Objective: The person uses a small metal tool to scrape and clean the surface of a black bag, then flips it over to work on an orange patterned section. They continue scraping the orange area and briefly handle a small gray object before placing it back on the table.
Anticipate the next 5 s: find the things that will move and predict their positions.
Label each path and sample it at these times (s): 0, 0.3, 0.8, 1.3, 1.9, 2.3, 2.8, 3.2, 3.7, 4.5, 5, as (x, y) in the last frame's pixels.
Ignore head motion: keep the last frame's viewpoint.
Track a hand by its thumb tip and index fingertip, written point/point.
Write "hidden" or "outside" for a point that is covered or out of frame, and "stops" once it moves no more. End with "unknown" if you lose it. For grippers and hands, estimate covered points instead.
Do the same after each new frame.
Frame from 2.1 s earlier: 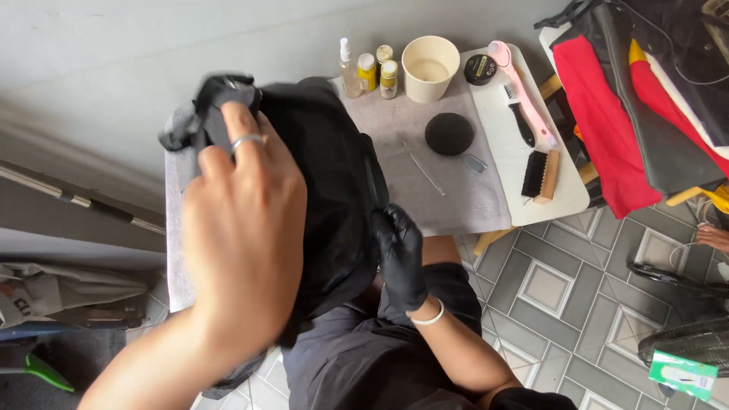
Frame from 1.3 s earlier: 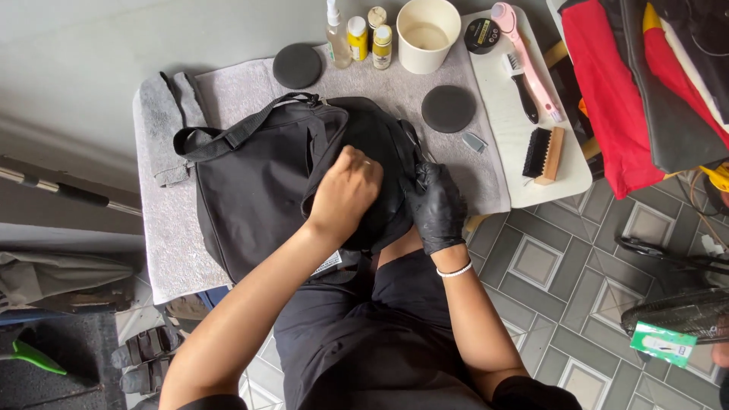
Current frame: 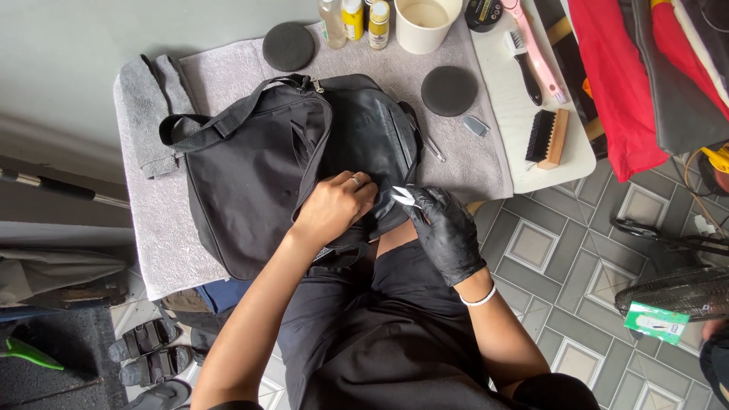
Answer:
small metal thread snips with black handle: (410, 200) (400, 199) (391, 197) (422, 184) (419, 191) (414, 195) (394, 192) (392, 192) (395, 185) stops
left hand: (372, 198)/(372, 191) (374, 197)/(370, 189) (374, 196)/(368, 192) (366, 207)/(359, 207) (371, 190)/(379, 184) (371, 187)/(375, 184) (374, 190)/(367, 185) (375, 189)/(369, 184) (349, 166)/(345, 136) (344, 147)/(355, 122) (354, 121)/(350, 124)
right hand: (402, 205)/(403, 181) (395, 206)/(393, 185) (386, 203)/(387, 187) (412, 184)/(418, 171) (410, 187)/(418, 171) (405, 192)/(411, 176) (386, 199)/(391, 183) (381, 198)/(386, 185) (384, 190)/(391, 174) (382, 194)/(389, 174) (388, 194)/(388, 181)

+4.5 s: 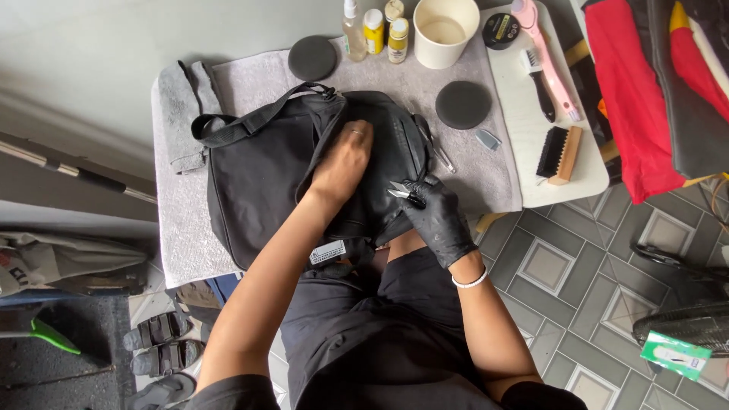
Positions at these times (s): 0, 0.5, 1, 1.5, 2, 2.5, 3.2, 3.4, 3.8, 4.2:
small metal thread snips with black handle: (406, 192) (407, 194) (407, 192) (406, 194) (406, 193) (405, 193) (405, 191) (406, 194) (409, 182) (405, 144)
left hand: (358, 154)/(370, 131) (370, 130)/(366, 133) (367, 131)/(368, 134) (362, 135)/(369, 137) (362, 136)/(369, 137) (363, 135)/(369, 137) (361, 136)/(370, 138) (363, 137)/(370, 139) (359, 131)/(362, 125) (366, 131)/(368, 130)
right hand: (391, 200)/(398, 181) (397, 201)/(398, 188) (395, 199)/(400, 187) (390, 203)/(395, 189) (393, 202)/(396, 186) (394, 202)/(396, 187) (393, 201)/(396, 187) (393, 201)/(397, 188) (395, 188)/(398, 175) (399, 153)/(403, 141)

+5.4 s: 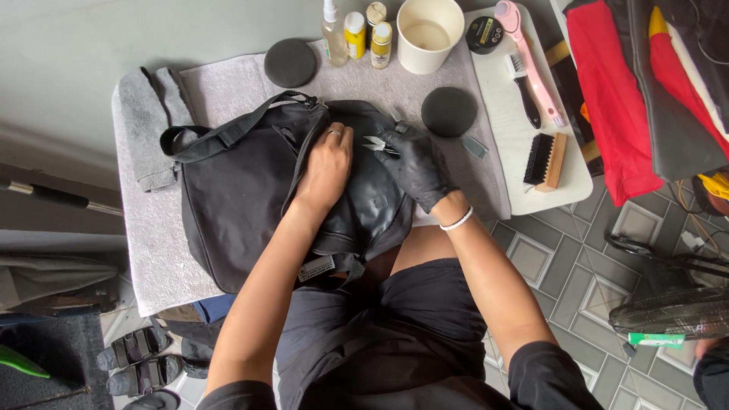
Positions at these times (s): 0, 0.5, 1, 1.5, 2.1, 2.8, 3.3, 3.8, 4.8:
small metal thread snips with black handle: (382, 146) (384, 139) (384, 139) (383, 139) (372, 140) (384, 132) (374, 140) (370, 140) (406, 109)
left hand: (342, 143)/(348, 136) (350, 140)/(352, 141) (351, 140)/(352, 133) (347, 145)/(350, 142) (345, 141)/(348, 136) (349, 135)/(354, 133) (339, 131)/(350, 125) (338, 136)/(349, 127) (357, 144)/(357, 140)
right hand: (372, 153)/(374, 136) (374, 143)/(379, 132) (374, 143)/(378, 130) (373, 144)/(376, 131) (368, 143)/(368, 134) (379, 134)/(381, 123) (370, 143)/(369, 133) (363, 140)/(363, 134) (400, 109)/(403, 99)

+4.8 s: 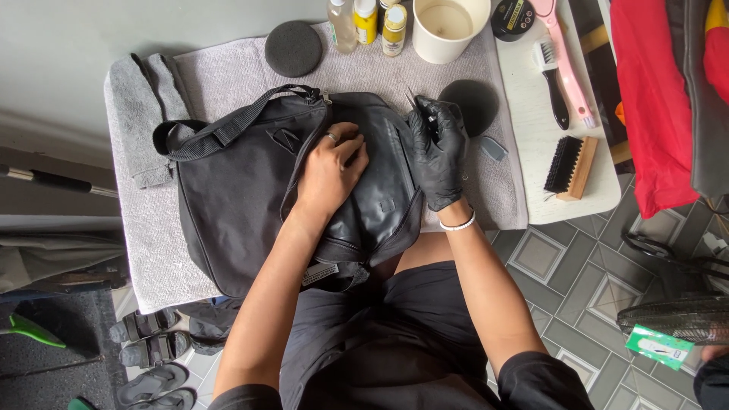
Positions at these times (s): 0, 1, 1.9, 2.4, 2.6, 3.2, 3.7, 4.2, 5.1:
small metal thread snips with black handle: (419, 110) (418, 112) (447, 177) (495, 236) (519, 236) (572, 210) (571, 198) (368, 198) (357, 218)
small gray plastic blade cap: (494, 148) (494, 148) (494, 148) (494, 148) (494, 148) (493, 172) (490, 206) (335, 194) (341, 214)
left hand: (364, 146)/(364, 141) (361, 146)/(367, 133) (399, 253)/(393, 220) (384, 267)/(383, 249) (424, 257)/(421, 240) (490, 171)/(494, 151) (486, 214)/(498, 207) (325, 194)/(325, 174) (352, 220)/(340, 197)
right hand: (412, 110)/(416, 100) (405, 118)/(410, 114) (444, 187)/(455, 171) (488, 234)/(499, 227) (508, 229)/(514, 219) (559, 212)/(570, 204) (554, 202)/(561, 191) (382, 203)/(384, 181) (352, 226)/(346, 204)

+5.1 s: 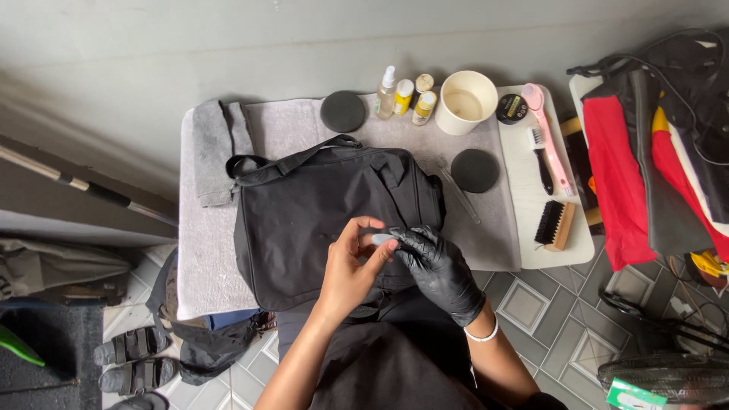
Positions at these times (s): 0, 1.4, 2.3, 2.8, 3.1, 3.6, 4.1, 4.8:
black bag with orange patterned panel: (334, 223) (334, 223) (334, 223) (341, 225) (347, 228) (314, 306) (264, 208) (315, 217)
small metal thread snips with black handle: (404, 240) (511, 174) (537, 186) (524, 174) stops
small gray plastic blade cap: (383, 239) (506, 195) (525, 168) (522, 152) stops
left hand: (394, 244)/(385, 226) (396, 253)/(398, 251) (384, 247)/(385, 245) (380, 242)/(374, 225) (348, 241)/(344, 218) (321, 277)/(256, 255) (91, 233)/(90, 224) (182, 279)/(132, 269)
right hand: (391, 249)/(390, 232) (541, 180)/(528, 196) (544, 201)/(550, 199) (417, 217)/(440, 196) (443, 214)/(455, 183) (400, 212)/(395, 179) (407, 205)/(397, 167) (456, 163)/(449, 139)

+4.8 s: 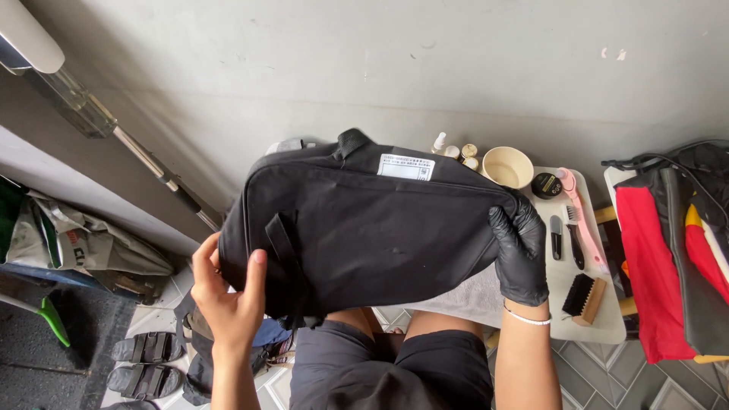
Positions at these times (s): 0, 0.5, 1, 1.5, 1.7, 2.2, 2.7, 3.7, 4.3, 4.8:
black bag with orange patterned panel: (367, 231) (360, 241) (363, 252) (372, 252) (373, 251) (367, 255) (368, 257) (368, 253) (355, 248) (363, 253)
left hand: (258, 254)/(225, 238) (291, 238)/(253, 226) (377, 295)/(374, 303) (390, 335)/(404, 308) (392, 335)/(402, 294) (264, 272)/(256, 260) (288, 298)/(288, 294) (278, 248)/(270, 243) (306, 249)/(310, 219) (308, 275)/(313, 266)
right hand: (492, 206)/(488, 187) (496, 218)/(496, 204) (489, 261)/(450, 230) (443, 223)/(442, 223) (399, 259)/(403, 247) (387, 261)/(392, 250) (395, 258)/(398, 252) (355, 284)/(355, 266) (358, 254)/(388, 216) (412, 269)/(413, 281)

